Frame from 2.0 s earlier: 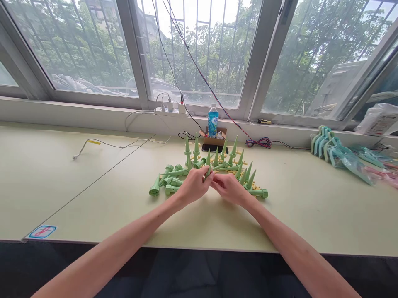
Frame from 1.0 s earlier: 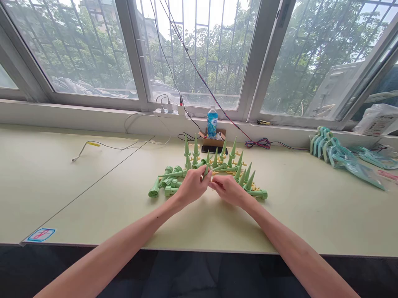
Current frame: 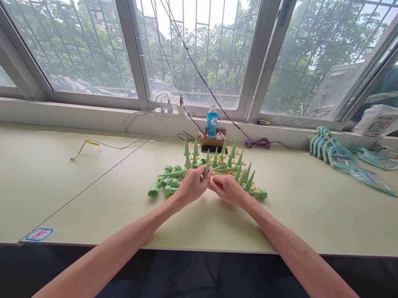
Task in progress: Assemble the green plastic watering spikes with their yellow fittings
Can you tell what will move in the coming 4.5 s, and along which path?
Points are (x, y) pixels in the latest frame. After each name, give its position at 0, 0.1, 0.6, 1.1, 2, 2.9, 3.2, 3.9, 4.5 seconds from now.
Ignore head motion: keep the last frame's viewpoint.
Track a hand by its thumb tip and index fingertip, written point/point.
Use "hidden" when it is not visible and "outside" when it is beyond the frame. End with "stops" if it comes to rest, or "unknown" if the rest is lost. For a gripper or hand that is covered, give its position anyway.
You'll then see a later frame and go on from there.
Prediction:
right hand: (208, 185)/(222, 189) (208, 184)/(222, 189) (208, 184)/(221, 191) (208, 187)/(218, 193) (209, 185)/(217, 195) (208, 186)/(219, 194) (208, 186)/(218, 194) stops

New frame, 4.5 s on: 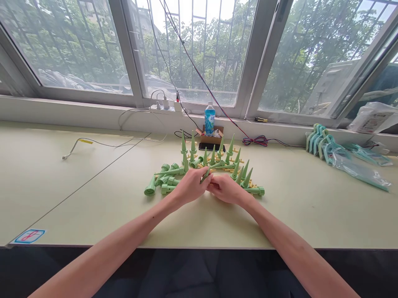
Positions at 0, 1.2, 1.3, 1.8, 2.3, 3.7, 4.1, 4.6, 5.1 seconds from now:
green plastic watering spike: (205, 176) (205, 177) (205, 177) (204, 175) (202, 173) (197, 171) (195, 168) (200, 170) (200, 170)
small yellow valve fitting: hidden hidden hidden hidden (209, 181) (206, 172) (202, 168) hidden hidden
left hand: (211, 176)/(206, 182) (212, 177)/(207, 183) (211, 177)/(207, 183) (211, 174)/(207, 182) (210, 171)/(207, 177) (203, 161)/(202, 167) (199, 159)/(199, 164) (205, 172)/(204, 174) (205, 173)/(203, 169)
right hand: (206, 187)/(213, 192) (206, 187)/(211, 193) (206, 187)/(212, 193) (207, 182)/(212, 193) (206, 183)/(218, 189) (207, 179)/(212, 180) (208, 177)/(213, 181) (218, 170)/(215, 167) (214, 177)/(207, 166)

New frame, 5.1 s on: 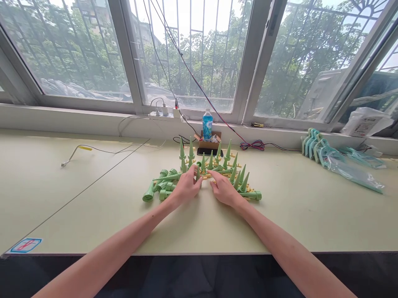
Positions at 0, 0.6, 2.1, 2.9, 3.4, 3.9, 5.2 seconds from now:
small yellow valve fitting: hidden hidden (212, 173) (206, 179) stops
left hand: (203, 178)/(202, 174) (204, 170)/(198, 164) (203, 175)/(199, 171) (206, 179)/(202, 181) (207, 181)/(203, 183) stops
right hand: (212, 182)/(206, 171) (210, 183)/(203, 177) (215, 176)/(211, 174) (211, 180)/(205, 181) (212, 178)/(208, 181) stops

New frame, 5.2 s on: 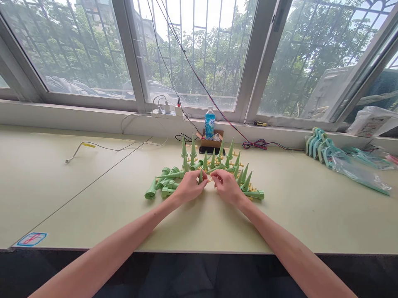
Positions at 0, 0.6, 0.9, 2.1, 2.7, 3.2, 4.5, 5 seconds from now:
right hand: (214, 177)/(210, 180) (212, 179)/(209, 184) (212, 179)/(209, 184) (214, 176)/(211, 180) (213, 177)/(211, 182) (213, 178)/(211, 184) (213, 180)/(213, 188) (213, 178)/(213, 187)

